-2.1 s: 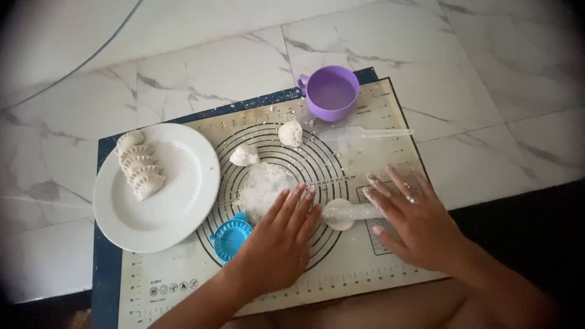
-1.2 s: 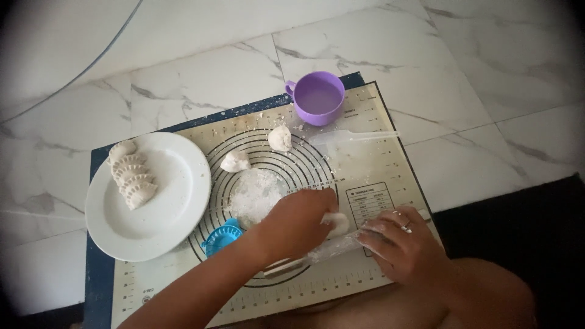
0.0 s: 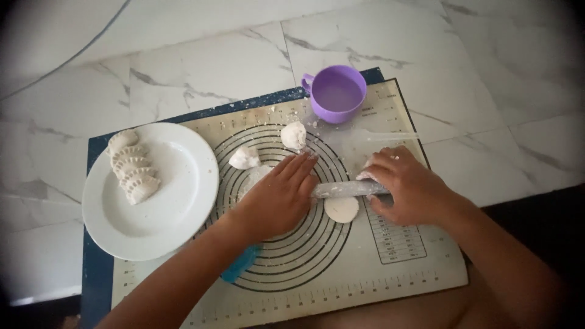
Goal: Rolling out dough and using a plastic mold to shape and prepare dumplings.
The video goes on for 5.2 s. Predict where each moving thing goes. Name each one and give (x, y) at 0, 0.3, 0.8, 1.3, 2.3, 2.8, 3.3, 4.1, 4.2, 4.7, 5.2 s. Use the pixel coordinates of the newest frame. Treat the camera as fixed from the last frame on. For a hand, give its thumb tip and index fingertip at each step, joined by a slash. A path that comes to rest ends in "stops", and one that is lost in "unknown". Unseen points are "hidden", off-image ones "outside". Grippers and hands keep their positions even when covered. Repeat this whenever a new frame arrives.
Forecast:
metal rolling pin: (336, 190) (344, 198) (348, 223) (350, 235) (341, 193) (352, 221) (353, 239) (340, 198) (337, 190) (357, 201) (362, 224)
white dough wrapper (dumpling): (341, 207) (341, 207) (341, 207) (343, 212) (345, 214) (345, 214) (347, 212) (353, 211) stops
left hand: (312, 195)/(312, 176) (313, 215)/(324, 188) (316, 244)/(327, 217) (336, 209)/(335, 195) (319, 201)/(320, 176) (312, 260)/(327, 217) (341, 212)/(341, 193) (322, 208)/(320, 196) (321, 197)/(320, 185) (318, 222)/(327, 186) (332, 225)/(334, 201)
right hand: (373, 197)/(367, 178) (362, 216)/(351, 176) (376, 234)/(360, 214) (373, 243)/(360, 234) (364, 203)/(358, 178) (362, 243)/(355, 207) (366, 250)/(358, 240) (381, 202)/(372, 187) (385, 194)/(373, 178) (372, 202)/(360, 168) (384, 238)/(370, 219)

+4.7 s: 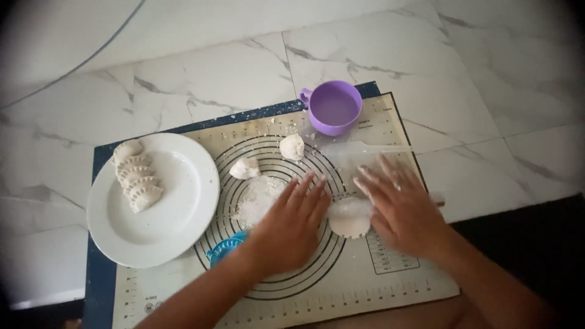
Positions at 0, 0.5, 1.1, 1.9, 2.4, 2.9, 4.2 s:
metal rolling pin: (355, 207) (362, 231) (371, 241) (332, 229) (343, 217) (388, 189) (392, 195)
blue plastic dumpling mold: (228, 252) (228, 252) (228, 252) (228, 252) (228, 252) (228, 252) (244, 261)
left hand: (316, 227)/(325, 191) (330, 230)/(332, 206) (342, 216)/(340, 206) (337, 243)/(338, 204) (317, 197)/(320, 197) (328, 211)/(334, 209) (246, 247)/(235, 240)
right hand: (370, 207)/(358, 173) (381, 243)/(368, 224) (379, 248)/(375, 239) (365, 220)/(363, 210) (379, 213)/(386, 200) (396, 204)/(417, 188) (343, 189)/(348, 184)

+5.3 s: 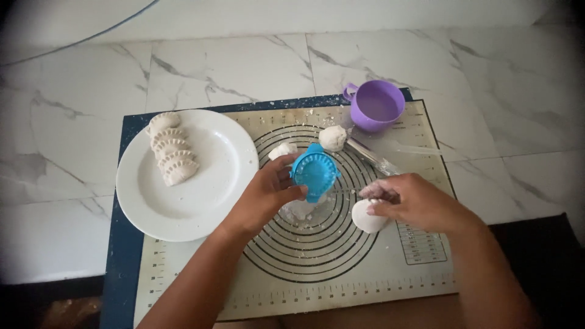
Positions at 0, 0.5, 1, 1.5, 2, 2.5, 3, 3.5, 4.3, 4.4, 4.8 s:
white dough wrapper (dumpling): (369, 215) (356, 207) (323, 190) (319, 178) (319, 173) (321, 174) (319, 170) (315, 162) (304, 187) stops
blue plastic dumpling mold: (314, 173) (315, 180) (305, 174) (302, 167) (310, 167) (311, 168) (310, 164) (311, 158) (301, 185) (300, 188) (296, 187)
left hand: (309, 187)/(305, 158) (305, 184)/(307, 163) (303, 199)/(312, 163) (298, 195)/(305, 161) (301, 188)/(305, 157) (302, 189)/(306, 158) (297, 182)/(300, 159) (301, 185)/(297, 162) (312, 202)/(306, 169) (312, 204)/(305, 171) (313, 202)/(303, 177)
right hand: (371, 209)/(369, 197) (360, 202)/(356, 195) (327, 177)/(328, 167) (322, 163)/(321, 142) (313, 164)/(326, 122) (317, 169)/(336, 119) (322, 159)/(325, 160) (314, 179)/(325, 147) (315, 203)/(309, 166) (321, 207)/(313, 171) (318, 207)/(312, 176)

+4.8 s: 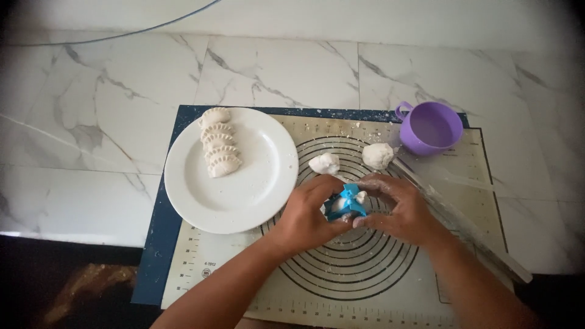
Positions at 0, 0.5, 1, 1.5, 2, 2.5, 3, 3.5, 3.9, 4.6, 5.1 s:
white dough wrapper (dumpling): (341, 203) (334, 194) (339, 186) (342, 189) (337, 181) (334, 177) (328, 173) (338, 179) (346, 183) (360, 170) (360, 167)
blue plastic dumpling mold: (346, 203) (339, 193) (336, 189) (339, 194) (333, 186) (331, 180) (324, 175) (330, 174) (356, 182) (369, 173) (369, 172)
left hand: (352, 218)/(347, 191) (344, 209)/(338, 181) (341, 203)/(340, 188) (338, 204)/(341, 197) (341, 188)/(341, 189) (335, 179)/(335, 179) (328, 171)/(327, 170) (329, 165)/(333, 164) (348, 195)/(353, 173) stops
right hand: (356, 223)/(353, 190) (360, 195)/(355, 170) (361, 199)/(358, 187) (362, 199)/(348, 188) (344, 211)/(343, 178) (342, 202)/(343, 185) (350, 199)/(350, 194) (359, 200)/(355, 202) (372, 183)/(361, 165) (386, 187)/(373, 167) (385, 186)/(373, 166)

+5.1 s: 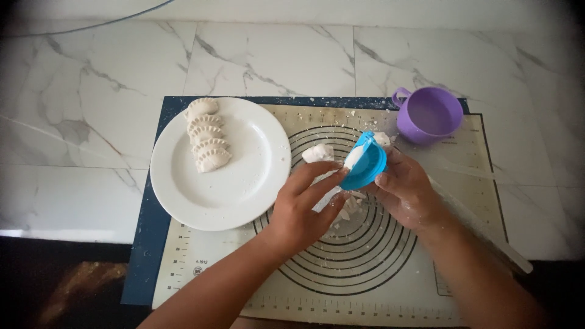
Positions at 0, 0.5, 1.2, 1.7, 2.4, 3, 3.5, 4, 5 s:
white dough wrapper (dumpling): (355, 159) (353, 160) (340, 169) (352, 169) (353, 170) (342, 169) (340, 177) (325, 167) (332, 172)
blue plastic dumpling mold: (365, 164) (363, 167) (352, 170) (348, 170) (347, 165) (341, 158) (339, 162) (352, 150) (318, 254)
left hand: (345, 189)/(348, 170) (348, 198)/(351, 170) (345, 195)/(330, 144) (351, 198)/(336, 161) (325, 181)/(326, 173) (339, 181)/(332, 158) (343, 187)/(329, 170) (329, 180)/(319, 157) (323, 167)/(326, 157)
right hand: (382, 178)/(368, 157) (382, 180)/(366, 157) (367, 187)/(359, 160) (356, 187)/(357, 174) (367, 175)/(358, 166) (360, 185)/(355, 173) (359, 183)/(356, 174) (379, 158)/(371, 154) (360, 176)/(354, 173)

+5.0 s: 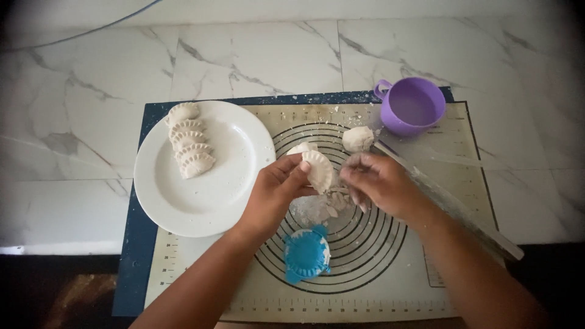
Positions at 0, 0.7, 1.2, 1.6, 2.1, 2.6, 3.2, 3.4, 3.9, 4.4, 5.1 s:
white dough wrapper (dumpling): (318, 171) (335, 174) (340, 172) (339, 174) (335, 175) (325, 180) (329, 190) (328, 188) (326, 186) (325, 184) (319, 176)
left hand: (307, 167)/(312, 157) (330, 197)/(325, 164) (325, 184)/(325, 169) (322, 182)/(325, 172) (327, 188)/(321, 160) (330, 192)/(329, 175) (328, 195)/(328, 182) (328, 192)/(328, 180) (329, 188)/(328, 179) (326, 184)/(322, 178) (322, 174)/(318, 168)
right hand: (347, 173)/(342, 171) (346, 172)/(342, 165) (341, 180)/(342, 164) (339, 183)/(339, 169) (340, 190)/(341, 170) (340, 183)/(339, 172) (342, 179)/(339, 184) (341, 175)/(337, 184) (341, 179)/(337, 180) (339, 183)/(338, 178) (339, 180)/(337, 172)

